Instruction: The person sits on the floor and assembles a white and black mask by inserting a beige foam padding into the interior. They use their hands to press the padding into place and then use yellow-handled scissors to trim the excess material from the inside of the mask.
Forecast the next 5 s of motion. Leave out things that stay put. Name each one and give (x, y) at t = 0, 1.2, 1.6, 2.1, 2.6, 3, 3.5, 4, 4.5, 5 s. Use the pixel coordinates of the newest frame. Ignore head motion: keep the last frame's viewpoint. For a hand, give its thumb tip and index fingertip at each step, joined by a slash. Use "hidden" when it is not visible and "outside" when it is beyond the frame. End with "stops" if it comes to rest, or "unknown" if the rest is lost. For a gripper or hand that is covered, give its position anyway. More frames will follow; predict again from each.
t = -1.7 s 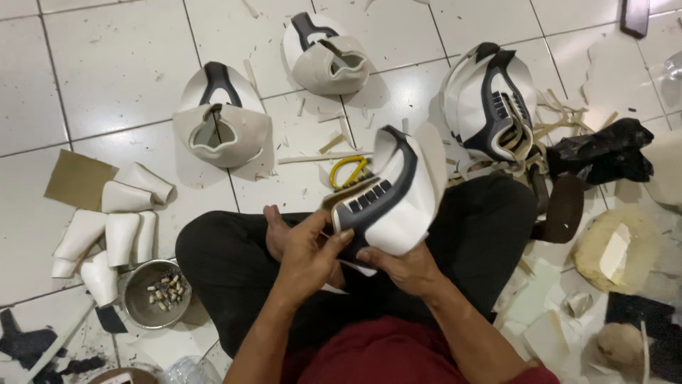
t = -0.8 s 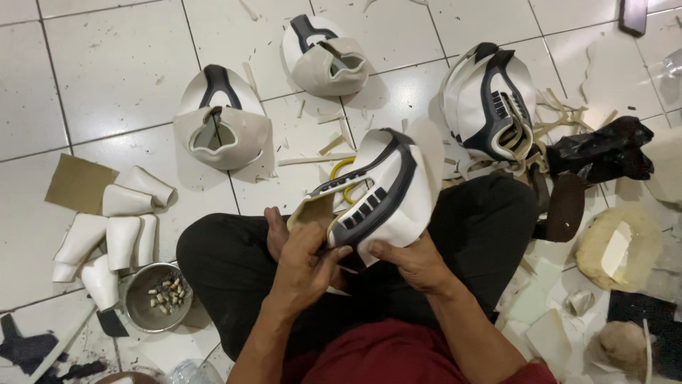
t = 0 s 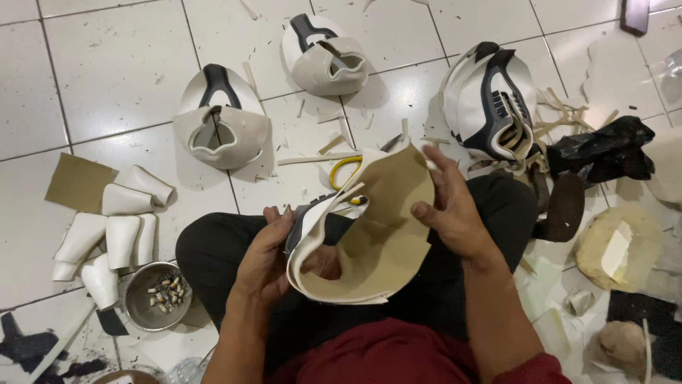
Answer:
white and black mask-like shoe upper with beige lining: (362, 226) (353, 199) (317, 179) (248, 169) (265, 174) (252, 177) (310, 170) (281, 163) (245, 136) (257, 137)
yellow-handled scissors: (360, 166) (360, 166) (360, 166) (357, 166) (366, 157) (388, 170) (338, 219) (346, 218) (315, 297) (308, 279)
left hand: (289, 221)/(294, 213) (325, 240)/(297, 200) (362, 271)/(342, 225) (253, 211)/(245, 197) (266, 217)/(257, 202) (258, 221)/(249, 202) (313, 217)/(308, 206) (275, 198)/(280, 190) (238, 197)/(248, 170) (249, 199)/(258, 173)
right hand: (410, 211)/(428, 155) (411, 187)/(395, 188) (362, 194)/(362, 184) (343, 180)/(352, 183) (351, 188)/(375, 173) (397, 176)/(382, 188) (348, 230)/(358, 212) (343, 242)/(357, 224) (334, 315)/(317, 294) (340, 289)/(317, 269)

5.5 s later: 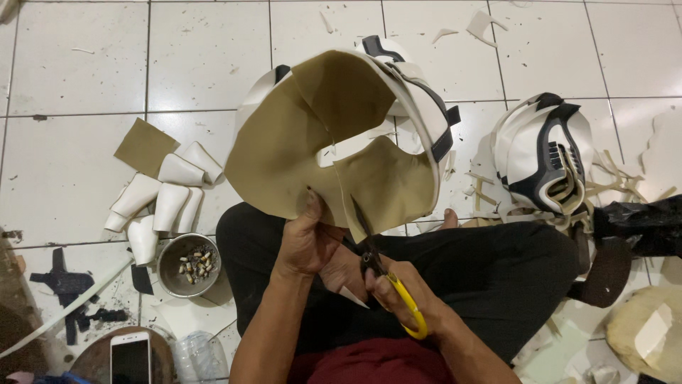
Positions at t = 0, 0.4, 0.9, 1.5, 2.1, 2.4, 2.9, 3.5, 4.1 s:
white and black mask-like shoe upper with beige lining: (337, 142) (343, 147) (358, 151) (352, 150) (355, 151) (349, 151) (359, 160) (367, 168) (429, 214)
yellow-handled scissors: (379, 271) (379, 267) (385, 258) (386, 260) (387, 261) (387, 263) (390, 258) (478, 246) (525, 223)
left hand: (316, 199)/(326, 173) (319, 202)/(332, 173) (330, 208)/(338, 181) (332, 208)/(339, 187) (328, 205)/(336, 182) (340, 226)/(334, 197) (337, 217)/(340, 215) (356, 222)/(352, 219) (423, 264)/(423, 254)
right hand: (373, 289)/(379, 293) (378, 293)/(361, 293) (408, 274)/(376, 301) (396, 276)/(377, 301) (408, 277)/(381, 306) (403, 279)/(380, 311) (393, 266)/(398, 301) (398, 289)/(443, 233) (460, 240)/(480, 200)

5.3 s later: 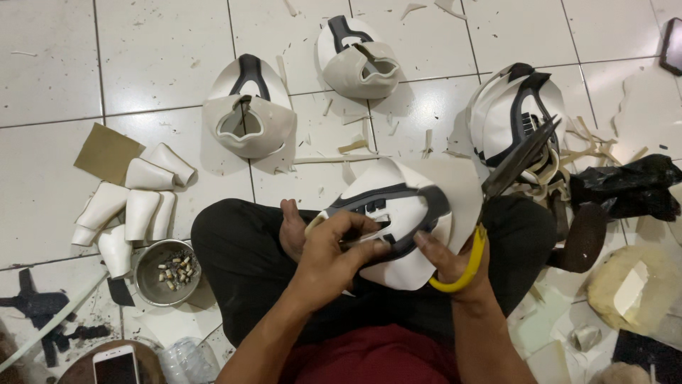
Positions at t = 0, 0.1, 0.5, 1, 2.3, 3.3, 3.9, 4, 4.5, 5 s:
white and black mask-like shoe upper with beige lining: (400, 219) (398, 219) (397, 221) (386, 201) (347, 206) (318, 203) (288, 193) (288, 193) (297, 193) (296, 190)
yellow-handled scissors: (487, 203) (492, 200) (492, 200) (463, 202) (450, 192) (381, 236) (403, 235) (403, 233) (398, 242) (401, 240)
left hand: (385, 248)/(376, 231) (385, 259)/(374, 225) (389, 259)/(382, 231) (382, 242)/(371, 231) (335, 238)/(358, 236) (333, 228)/(321, 213) (316, 232)/(302, 207) (315, 233)/(301, 207) (321, 235)/(305, 205) (326, 233)/(312, 203)
right hand: (426, 244)/(427, 217) (420, 239)/(427, 213) (423, 248)/(418, 230) (421, 260)/(419, 218) (382, 226)/(397, 206) (354, 260)/(369, 241) (394, 261)/(406, 220) (397, 259)/(418, 201) (397, 271)/(410, 245) (409, 263)/(420, 258)

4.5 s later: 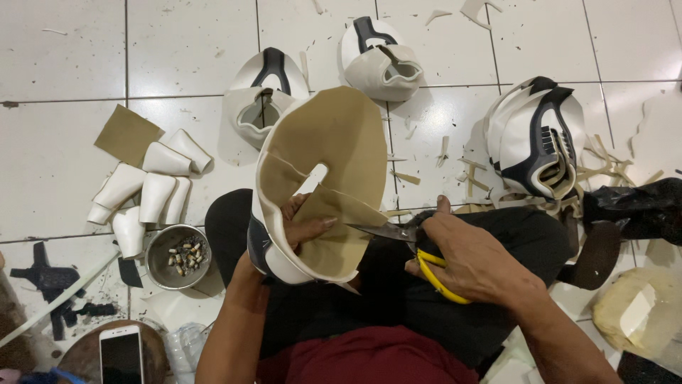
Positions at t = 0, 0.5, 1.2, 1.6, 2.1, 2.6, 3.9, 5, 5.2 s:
white and black mask-like shoe upper with beige lining: (318, 188) (317, 185) (330, 187) (329, 185) (334, 187) (332, 189) (350, 213) (412, 228) (395, 260)
yellow-handled scissors: (416, 243) (418, 242) (412, 234) (411, 231) (409, 229) (403, 228) (428, 162) stops
left hand: (339, 230)/(324, 200) (346, 229)/(331, 199) (345, 224)/(338, 197) (322, 210)/(320, 194) (351, 214)/(347, 191) (359, 222)/(353, 199) (359, 207)/(349, 196) (364, 248)/(353, 198) (374, 249)/(349, 178)
right hand: (412, 273)/(426, 247) (423, 265)/(435, 262) (403, 257)/(426, 246) (404, 255)/(432, 248) (397, 251)/(425, 242) (402, 252)/(424, 243) (364, 229)/(365, 218) (455, 220)/(450, 218) (434, 226)/(428, 225)

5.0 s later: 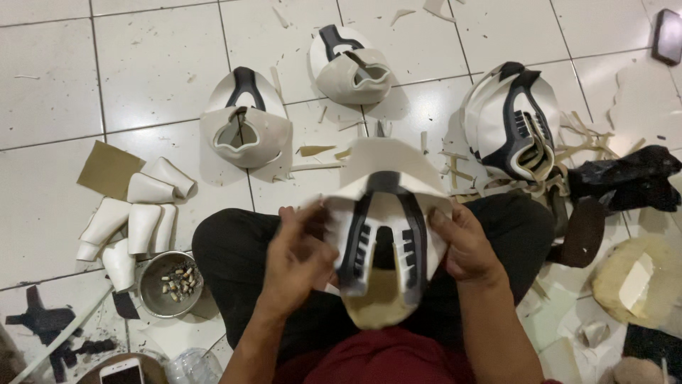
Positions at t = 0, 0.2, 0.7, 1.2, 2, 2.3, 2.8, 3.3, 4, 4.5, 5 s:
white and black mask-like shoe upper with beige lining: (386, 229) (375, 263) (361, 256) (335, 201) (341, 204) (342, 207) (338, 205) (327, 226) (327, 205) (341, 221) (361, 223)
left hand: (337, 256)/(323, 207) (349, 254)/(318, 187) (312, 207)/(324, 233) (265, 188)/(297, 178) (285, 201)/(316, 192) (315, 229)/(322, 212) (348, 230)/(338, 209) (340, 199)/(291, 207) (363, 235)/(352, 214) (327, 204)/(301, 204) (356, 219)/(363, 216)
right hand: (430, 216)/(424, 214) (411, 223)/(406, 223) (374, 222)/(382, 232) (429, 200)/(396, 194) (361, 241)/(359, 221) (373, 236)/(376, 227) (374, 236)/(375, 232) (348, 278)/(351, 259) (367, 218)/(369, 231) (370, 274)/(378, 270) (384, 253)/(398, 244)

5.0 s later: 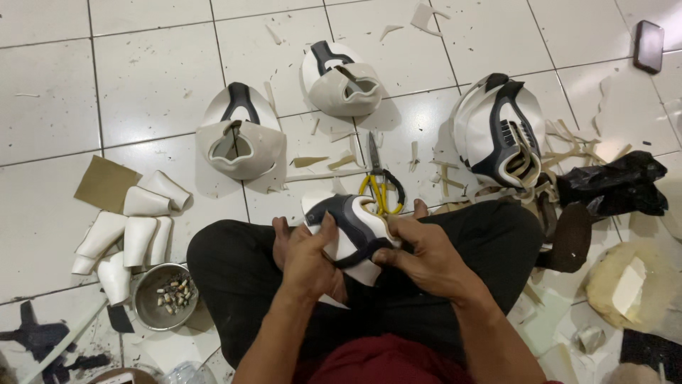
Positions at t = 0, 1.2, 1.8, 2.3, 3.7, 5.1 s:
white and black mask-like shoe upper with beige lining: (350, 233) (409, 205) (403, 217) (415, 210) (410, 218) (384, 199)
left hand: (345, 229)/(353, 225) (321, 235)/(318, 212) (375, 257)/(366, 255) (371, 248)/(355, 250) (378, 247)/(367, 239) (378, 255)/(371, 264)
right hand: (373, 262)/(386, 252) (405, 242)/(404, 208) (405, 241)/(403, 218) (410, 242)/(412, 212) (398, 252)/(406, 217) (413, 241)/(394, 221)

